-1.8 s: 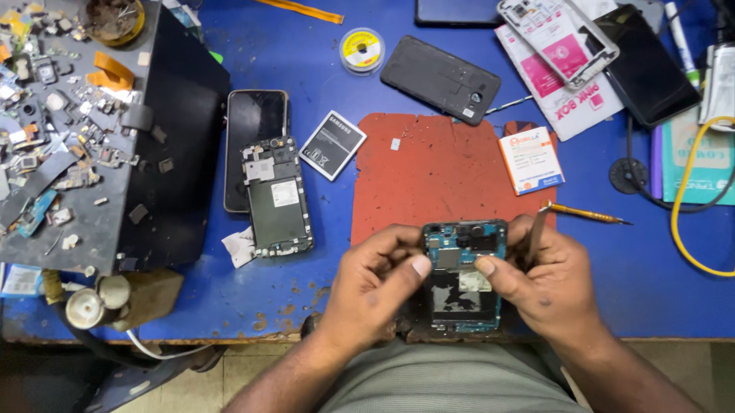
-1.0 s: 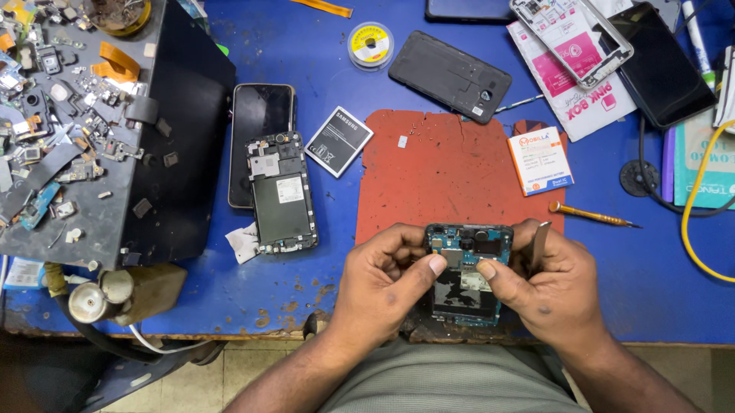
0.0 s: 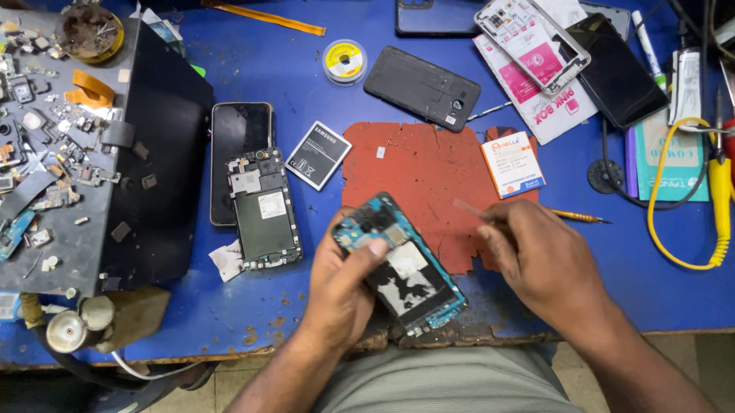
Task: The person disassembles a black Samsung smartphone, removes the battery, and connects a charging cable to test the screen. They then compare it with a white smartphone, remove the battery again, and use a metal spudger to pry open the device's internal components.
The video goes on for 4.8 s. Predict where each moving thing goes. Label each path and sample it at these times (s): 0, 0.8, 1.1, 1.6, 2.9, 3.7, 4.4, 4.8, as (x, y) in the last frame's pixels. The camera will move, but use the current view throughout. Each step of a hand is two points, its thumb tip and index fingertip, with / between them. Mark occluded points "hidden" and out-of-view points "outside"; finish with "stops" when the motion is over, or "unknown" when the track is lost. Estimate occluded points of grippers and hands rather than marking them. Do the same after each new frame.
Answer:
opened smartphone with exposed blue circuit board: (399, 264) (391, 248) (381, 243) (389, 242) (393, 243) (417, 261) (421, 243) (433, 260)
white and orange phone battery: (513, 164) (510, 164) (504, 174) (488, 192) (411, 262) (433, 277) (441, 246) (450, 250)
metal tweezers: (479, 213) (458, 244) stops
left hand: (381, 243)/(381, 224) (379, 230)/(383, 189) (367, 227)/(370, 186) (371, 225)/(378, 184) (377, 230)/(391, 185) (404, 241)/(417, 199) (393, 246)/(369, 187) (416, 309)/(375, 215)
right hand: (477, 238)/(486, 224) (502, 193)/(524, 144) (504, 206)/(519, 147) (529, 207)/(492, 183) (442, 303)/(409, 278) (447, 286)/(440, 259) (428, 282)/(417, 260) (449, 277)/(444, 268)

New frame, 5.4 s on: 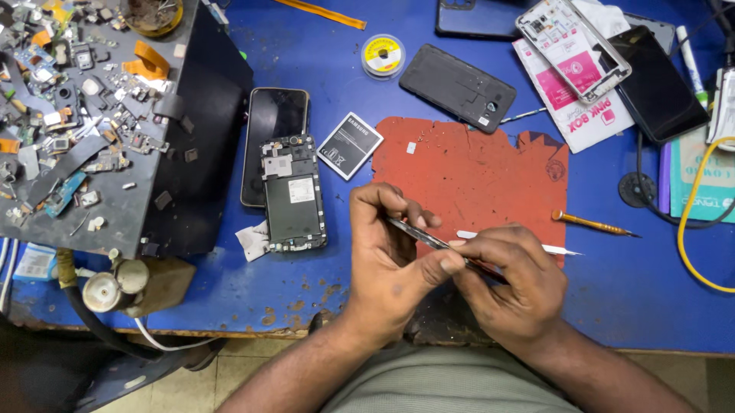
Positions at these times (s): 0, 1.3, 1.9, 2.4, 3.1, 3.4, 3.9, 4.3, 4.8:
opened smartphone with exposed blue circuit board: (442, 244) (454, 240) (455, 240) (457, 239) (460, 237) stops
left hand: (455, 261)/(400, 206) (480, 252)/(414, 209) (483, 251)/(416, 200) (488, 255)/(422, 204) (493, 257)/(427, 201) (494, 255)/(426, 198) (496, 253)/(428, 196) stops
right hand: (452, 258)/(468, 246) (491, 264)/(482, 257) (492, 264)/(480, 256) (495, 266)/(487, 258) (496, 267)/(489, 258) stops

